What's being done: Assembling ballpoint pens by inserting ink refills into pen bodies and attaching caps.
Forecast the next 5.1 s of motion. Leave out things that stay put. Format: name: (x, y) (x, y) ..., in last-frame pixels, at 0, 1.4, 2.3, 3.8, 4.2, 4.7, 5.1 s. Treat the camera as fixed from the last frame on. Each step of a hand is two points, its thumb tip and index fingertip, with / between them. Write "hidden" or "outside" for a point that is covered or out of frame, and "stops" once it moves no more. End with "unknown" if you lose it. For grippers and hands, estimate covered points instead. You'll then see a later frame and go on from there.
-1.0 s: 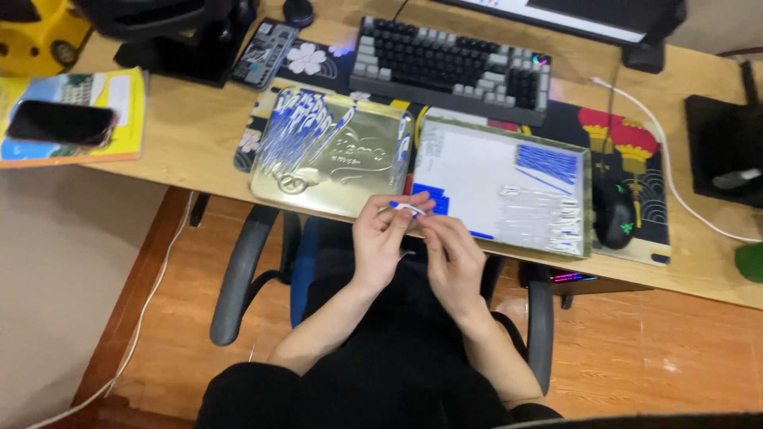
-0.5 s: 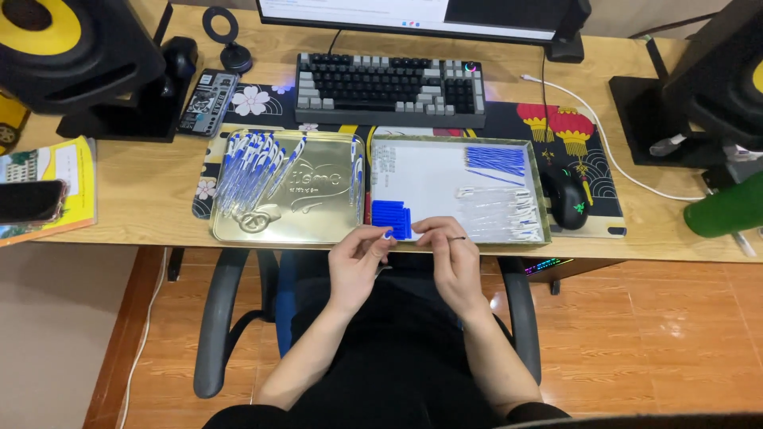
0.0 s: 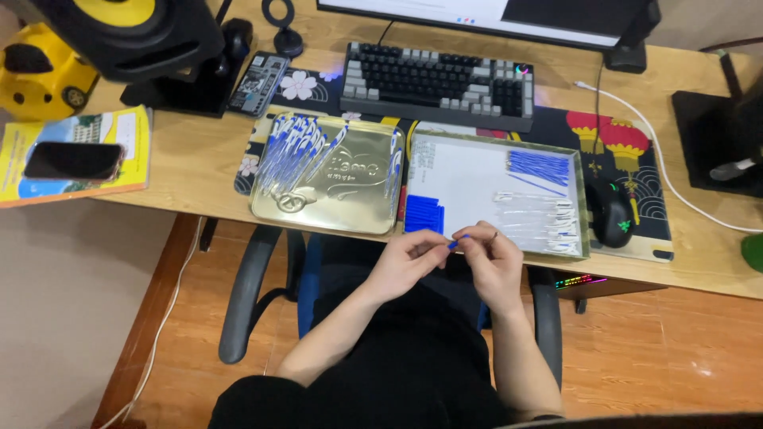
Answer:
clear pen barrel with white clip: (463, 242) (373, 211) (468, 189) (436, 156) (463, 162) (522, 167) (442, 177)
blue ink refill: hidden hidden hidden hidden (455, 143) (521, 161) hidden
blue pen cap: (453, 244) (433, 208) hidden hidden hidden hidden hidden
left hand: (447, 248)/(453, 244) (347, 190)/(353, 185) (449, 234)/(451, 220) (385, 193)/(386, 184) (409, 199)/(411, 185) (373, 185)/(379, 178) (364, 188)/(372, 181)
right hand: (460, 236)/(452, 234) (433, 211)/(430, 204) (456, 210)/(457, 205) (432, 154)/(429, 154) (460, 161)/(455, 156) (527, 164)/(519, 159) (436, 186)/(436, 179)

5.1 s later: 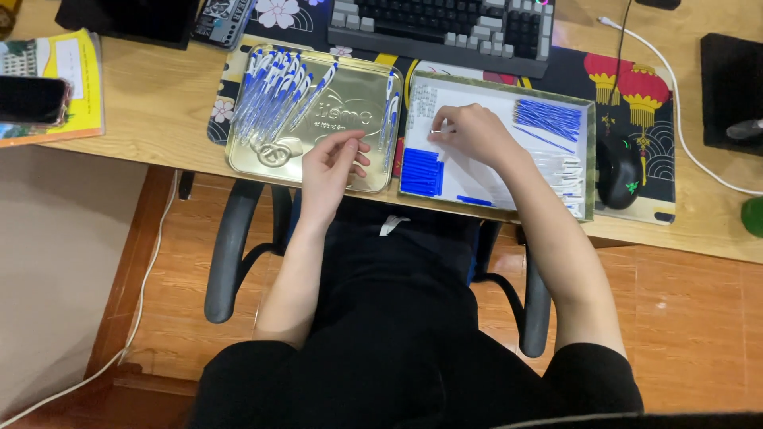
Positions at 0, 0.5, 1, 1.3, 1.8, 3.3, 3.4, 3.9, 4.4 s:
clear pen barrel with white clip: (442, 130) (455, 117) (503, 83) (566, 168) hidden hidden hidden hidden hidden
blue and white ballpoint pen: (311, 98) (311, 98) (311, 98) (311, 98) (318, 85) (442, 196) (443, 184) (436, 190) (436, 199)
left hand: (354, 142)/(364, 135) (339, 135)/(348, 126) (344, 106)/(340, 94) (331, 100)/(326, 82) (310, 91)/(307, 73) (421, 182)/(418, 168) (419, 177)/(410, 161) (419, 184)/(414, 165) (434, 192)/(427, 176)
right hand: (434, 140)/(435, 132) (448, 122)/(445, 116) (518, 110)/(513, 94) (575, 174)/(564, 166) (574, 187)/(572, 173) (537, 202)/(490, 197) (510, 201)/(480, 203) (457, 192)/(443, 189) (456, 195)/(439, 199)

